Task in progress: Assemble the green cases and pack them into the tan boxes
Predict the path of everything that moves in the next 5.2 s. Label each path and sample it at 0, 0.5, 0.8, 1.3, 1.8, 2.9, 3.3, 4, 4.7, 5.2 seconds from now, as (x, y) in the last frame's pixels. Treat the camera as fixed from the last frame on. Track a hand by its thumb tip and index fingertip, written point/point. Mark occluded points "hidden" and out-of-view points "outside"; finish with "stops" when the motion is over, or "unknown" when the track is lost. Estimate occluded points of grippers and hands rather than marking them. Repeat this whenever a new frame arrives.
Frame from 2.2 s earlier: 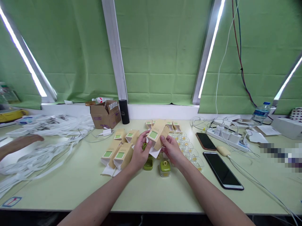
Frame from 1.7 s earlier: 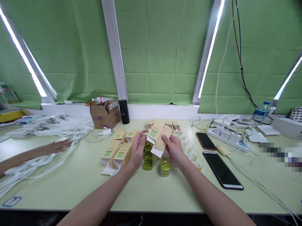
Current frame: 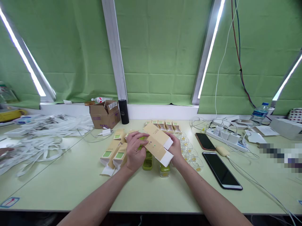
tan box with green label: (158, 143) (158, 144) (156, 135) (140, 113) (140, 123) (143, 126) stops
green case cap: (165, 169) (165, 169) (165, 169) (165, 169) (165, 169) (166, 166) (163, 151) (159, 138) (159, 139) (161, 142)
clear case cover: (164, 175) (164, 175) (164, 175) (164, 175) (164, 175) (165, 173) (164, 159) (163, 141) (163, 141) (166, 142)
small yellow ring pull: (165, 163) (165, 163) (165, 163) (165, 163) (165, 163) (165, 163) (161, 148) (155, 137) (153, 136) (156, 141)
left hand: (146, 142)/(148, 145) (146, 142)/(148, 146) (147, 138)/(146, 138) (138, 117)/(135, 119) (141, 124)/(137, 124) (164, 174)/(167, 156) (162, 157)/(162, 150) (156, 138)/(155, 139) (154, 139)/(153, 137) (155, 143)/(157, 143)
right hand: (157, 144)/(161, 135) (158, 143)/(162, 135) (163, 138)/(164, 134) (168, 141)/(166, 137) (167, 145)/(164, 140) (174, 130)/(173, 127) (170, 137)/(168, 132) (159, 144)/(162, 136) (161, 144)/(162, 135) (161, 149)/(164, 134)

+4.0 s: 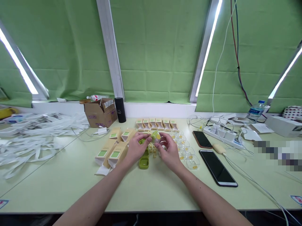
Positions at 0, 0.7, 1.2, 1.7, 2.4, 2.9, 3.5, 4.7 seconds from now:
green case cap: (155, 136) (155, 137) (157, 141) (157, 144) (155, 142) (143, 133) (140, 134) (142, 135)
clear case cover: (159, 140) (159, 140) (163, 140) (164, 144) (163, 143) (162, 141) (176, 141) (174, 156)
small yellow ring pull: (151, 136) (149, 135) (152, 140) hidden hidden (138, 133) hidden hidden
left hand: (153, 136)/(151, 138) (151, 137)/(150, 136) (152, 142)/(153, 142) (151, 147)/(156, 149) (149, 145)/(152, 145) (142, 132)/(138, 134) (141, 134)/(138, 134) (143, 136)/(140, 136)
right hand: (156, 142)/(158, 134) (157, 142)/(158, 134) (157, 147)/(160, 132) (162, 148)/(161, 135) (160, 146)/(158, 135) (161, 145)/(161, 133) (175, 145)/(178, 133) (169, 154)/(166, 140)

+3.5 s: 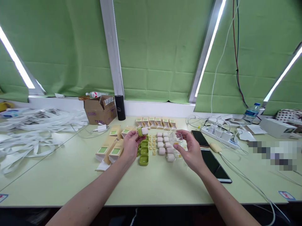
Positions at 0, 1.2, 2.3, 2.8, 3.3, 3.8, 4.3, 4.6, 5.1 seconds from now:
green case cap: (140, 132) (142, 133) (155, 139) (156, 137) (154, 135) (155, 136) hidden hidden hidden
clear case cover: (176, 139) (173, 154) hidden hidden hidden hidden hidden hidden hidden
pale pink rounded insert: (144, 131) (147, 132) (155, 135) (152, 137) (150, 137) (152, 137) (154, 139) stops
left hand: (141, 132)/(138, 133) (144, 134)/(140, 134) (152, 140)/(152, 130) (155, 143)/(155, 132) (153, 140)/(152, 131) (151, 140)/(154, 133) (152, 142)/(156, 135) stops
right hand: (175, 143)/(177, 132) (169, 152)/(166, 139) (153, 142)/(153, 132) (154, 140)/(155, 133) (153, 141)/(153, 131) (154, 139)/(153, 131) (156, 139)/(152, 131) stops

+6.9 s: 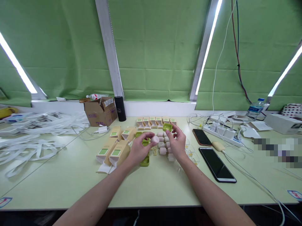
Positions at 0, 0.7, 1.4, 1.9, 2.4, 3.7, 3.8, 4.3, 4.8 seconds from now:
green case cap: (168, 127) (166, 128) (165, 129) (163, 129) (156, 136) (157, 137) stops
pale pink rounded insert: (155, 140) (165, 158) (164, 158) (161, 159) stops
left hand: (157, 142)/(154, 135) (166, 158)/(163, 158) (167, 161)/(163, 159) (156, 146)/(159, 142) (152, 141)/(155, 136) (152, 139)/(151, 132) (152, 140)/(152, 132) (152, 139)/(152, 138) (150, 140)/(152, 140)
right hand: (167, 130)/(170, 123) (166, 130)/(169, 123) (165, 131)/(168, 124) (163, 133)/(165, 124) (155, 140)/(159, 131) (155, 143)/(158, 133) (155, 143)/(157, 133) (154, 144)/(156, 134) (153, 144)/(155, 134)

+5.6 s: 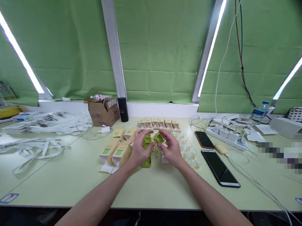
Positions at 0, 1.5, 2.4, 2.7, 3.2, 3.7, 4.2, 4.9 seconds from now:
green case cap: (159, 138) (158, 141) (158, 140) (158, 140) (158, 140) (151, 133) (146, 130) (145, 130)
left hand: (154, 141)/(154, 133) (157, 145)/(159, 137) (156, 143)/(158, 136) (156, 143)/(157, 136) (155, 143)/(157, 135) (150, 137)/(149, 129) (145, 131)/(143, 132) (143, 129)/(145, 133)
right hand: (157, 142)/(158, 130) (162, 140)/(159, 142) (162, 140)/(159, 143) (163, 140)/(159, 144) (162, 141)/(159, 144) (162, 143)/(159, 145) (158, 153)/(156, 155) (159, 149)/(157, 151)

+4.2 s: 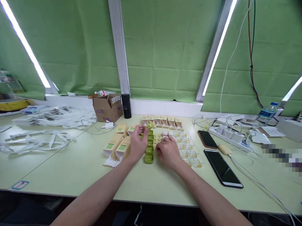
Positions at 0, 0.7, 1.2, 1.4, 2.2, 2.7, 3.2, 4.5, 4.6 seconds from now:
green case cap: (149, 127) (148, 127) (148, 127) (146, 125) (139, 158) stops
left hand: (148, 128)/(146, 128) (146, 126)/(148, 130) (145, 126)/(147, 129) (144, 125)/(146, 127) (138, 161)/(135, 165) (138, 160)/(134, 161) (137, 123)/(138, 126) (139, 130)/(142, 127) (139, 129)/(142, 127)
right hand: (160, 150)/(158, 152) (161, 146)/(160, 148) (158, 154)/(156, 156) (158, 155)/(156, 155) (158, 148)/(157, 151) (159, 145)/(159, 147) (167, 137)/(165, 140) (211, 163)/(222, 156) (212, 162)/(223, 156)

